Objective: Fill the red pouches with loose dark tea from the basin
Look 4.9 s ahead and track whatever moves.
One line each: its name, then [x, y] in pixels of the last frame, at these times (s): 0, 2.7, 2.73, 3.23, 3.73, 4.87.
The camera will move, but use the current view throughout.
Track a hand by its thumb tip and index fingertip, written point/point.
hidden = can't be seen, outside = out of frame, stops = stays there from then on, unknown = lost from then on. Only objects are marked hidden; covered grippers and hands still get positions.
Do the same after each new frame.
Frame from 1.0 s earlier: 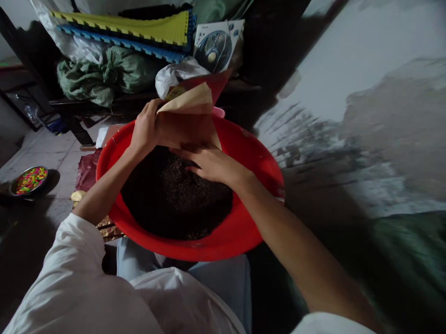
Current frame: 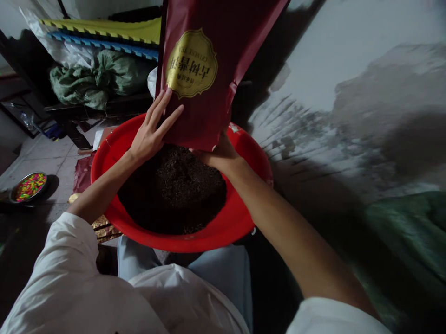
dark red tea pouch with gold label: [202, 67] [185, 125] [184, 126] [172, 115] [167, 93] [173, 161]
left hand: [165, 128]/[182, 109] [153, 122]/[161, 107] [152, 122]/[159, 108] [141, 119]/[145, 108] [134, 103]/[138, 99] [189, 169]/[178, 163]

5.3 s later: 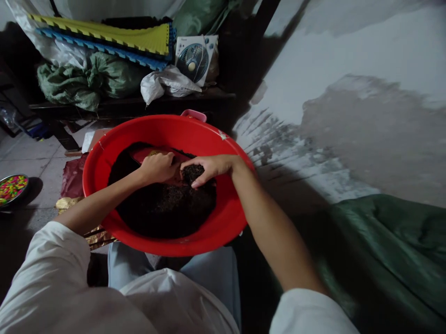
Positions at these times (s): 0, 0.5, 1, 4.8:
dark red tea pouch with gold label: [162, 163] [171, 149] [167, 157] [170, 133]
left hand: [179, 161]/[172, 161] [185, 173]/[172, 149] [155, 141]/[174, 127] [142, 128]/[147, 125]
right hand: [191, 189]/[179, 178] [177, 149]/[178, 148] [161, 170]/[156, 164] [156, 219]/[143, 203]

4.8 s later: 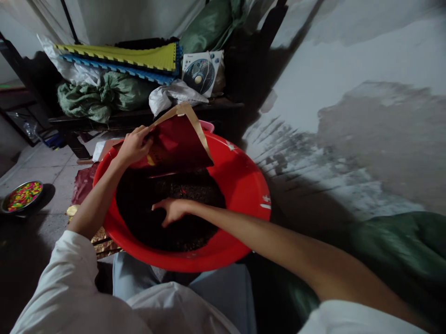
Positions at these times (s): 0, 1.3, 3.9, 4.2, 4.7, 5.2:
left hand: [150, 139]/[155, 136] [153, 145]/[167, 136] [157, 145]/[165, 134] [159, 147]/[167, 134] [156, 144]/[162, 132] [149, 137]/[153, 131]
right hand: [163, 229]/[150, 212] [204, 137]/[210, 133] [186, 198]/[179, 192] [216, 170]/[214, 163] [180, 119]/[179, 123] [173, 206]/[180, 197]

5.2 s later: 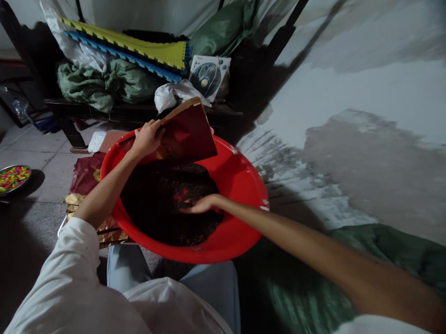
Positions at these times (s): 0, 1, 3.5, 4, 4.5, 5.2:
dark red tea pouch with gold label: [185, 135] [183, 140] [185, 143] [175, 129] [177, 135] [175, 135]
left hand: [162, 131]/[166, 125] [163, 135]/[170, 125] [160, 120]/[161, 133] [155, 111]/[150, 124] [159, 117]/[153, 129] [162, 119]/[157, 130]
right hand: [176, 202]/[182, 194] [215, 153]/[212, 141] [220, 119]/[223, 138] [200, 181]/[208, 180] [170, 241]/[172, 224] [211, 151]/[214, 150]

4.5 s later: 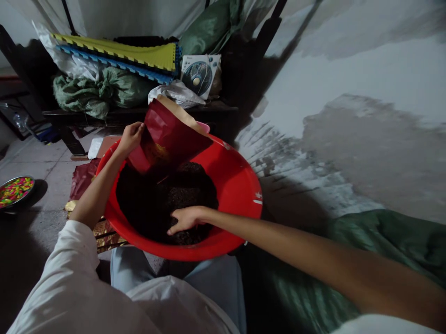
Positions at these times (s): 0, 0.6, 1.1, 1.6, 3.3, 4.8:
dark red tea pouch with gold label: [167, 137] [165, 138] [166, 138] [172, 133] [190, 160] [190, 157]
right hand: [167, 241]/[170, 224] [198, 151]/[202, 149] [168, 107]/[174, 112] [203, 121]/[207, 127] [229, 130]/[221, 134] [223, 138]/[230, 147]

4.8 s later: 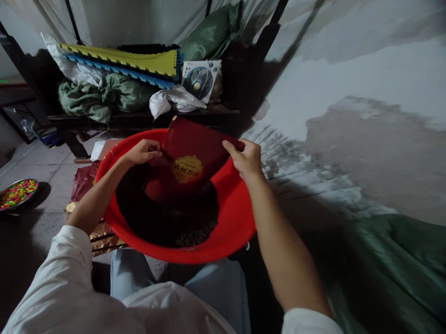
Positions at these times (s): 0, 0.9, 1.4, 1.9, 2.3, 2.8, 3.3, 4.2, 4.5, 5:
dark red tea pouch with gold label: [190, 160] [188, 160] [183, 163] [182, 162] [181, 165] [179, 165] [172, 158] [172, 158] [174, 158] [180, 162]
left hand: [165, 157]/[156, 156] [164, 157]/[156, 156] [169, 155]/[170, 150] [165, 139]/[164, 140] [164, 138]/[163, 141] [166, 138]/[164, 139] [149, 127]/[148, 138] [148, 126]/[148, 135] unknown
right hand: [223, 140]/[230, 150] [209, 147]/[216, 143] [203, 145]/[201, 140] [179, 141]/[176, 139] [170, 137]/[169, 137] [173, 138]/[176, 137] [185, 140]/[187, 138] [201, 143]/[203, 141] [205, 143]/[208, 144] [186, 140]/[184, 138]

